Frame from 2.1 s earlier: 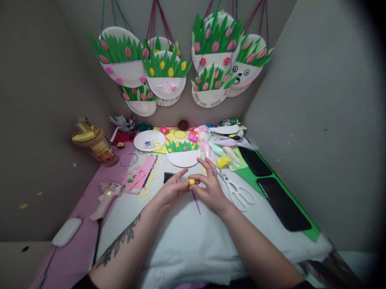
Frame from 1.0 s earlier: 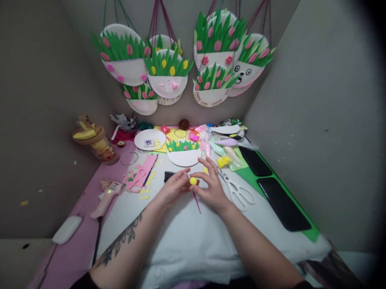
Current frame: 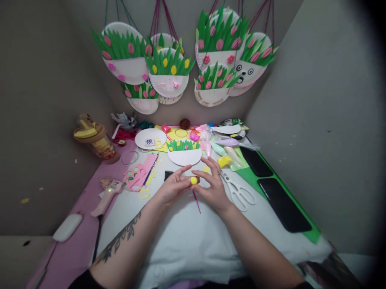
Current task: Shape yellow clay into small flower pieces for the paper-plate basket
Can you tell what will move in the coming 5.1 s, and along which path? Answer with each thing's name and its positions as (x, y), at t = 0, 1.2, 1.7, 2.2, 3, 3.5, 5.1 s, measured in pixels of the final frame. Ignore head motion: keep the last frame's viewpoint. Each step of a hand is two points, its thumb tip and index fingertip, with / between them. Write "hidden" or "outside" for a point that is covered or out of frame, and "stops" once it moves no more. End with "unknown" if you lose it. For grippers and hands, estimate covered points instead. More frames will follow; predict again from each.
small yellow clay ball: (194, 181) (194, 182) (194, 182) (194, 181) (195, 182) (193, 181) (188, 196)
left hand: (192, 180)/(191, 166) (192, 181)/(193, 168) (193, 180)/(193, 168) (193, 181)/(193, 168) (193, 182)/(193, 169) (191, 177)/(192, 168) (171, 175)/(187, 161)
right hand: (192, 184)/(192, 175) (190, 186)/(191, 179) (190, 187)/(192, 177) (194, 184)/(192, 181) (192, 185)/(192, 181) (191, 187)/(191, 175) (179, 212)/(186, 166)

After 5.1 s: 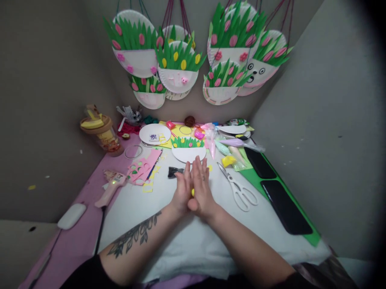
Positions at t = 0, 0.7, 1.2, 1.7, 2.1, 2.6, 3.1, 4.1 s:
small yellow clay ball: (193, 193) (194, 194) (192, 192) (186, 187) (198, 177) stops
left hand: (176, 170)/(192, 158) (183, 174)/(192, 162) (175, 170)/(190, 167) (168, 162)/(190, 158) (198, 174)/(202, 170) stops
right hand: (185, 207)/(192, 162) (189, 218)/(198, 166) (192, 205)/(200, 163) (188, 191)/(184, 183) (196, 181)/(199, 176) (197, 181)/(196, 171) stops

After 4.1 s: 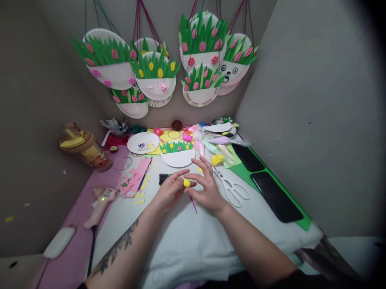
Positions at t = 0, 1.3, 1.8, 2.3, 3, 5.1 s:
small yellow clay ball: (187, 183) (182, 200) (182, 201) (180, 201) (175, 193) (181, 204)
left hand: (184, 178)/(189, 172) (166, 189)/(177, 167) (169, 185)/(177, 170) unknown
right hand: (185, 188)/(185, 178) (173, 207)/(186, 171) (175, 218)/(186, 171) (181, 225)/(185, 171) (179, 209)/(178, 172) (154, 204)/(184, 173)

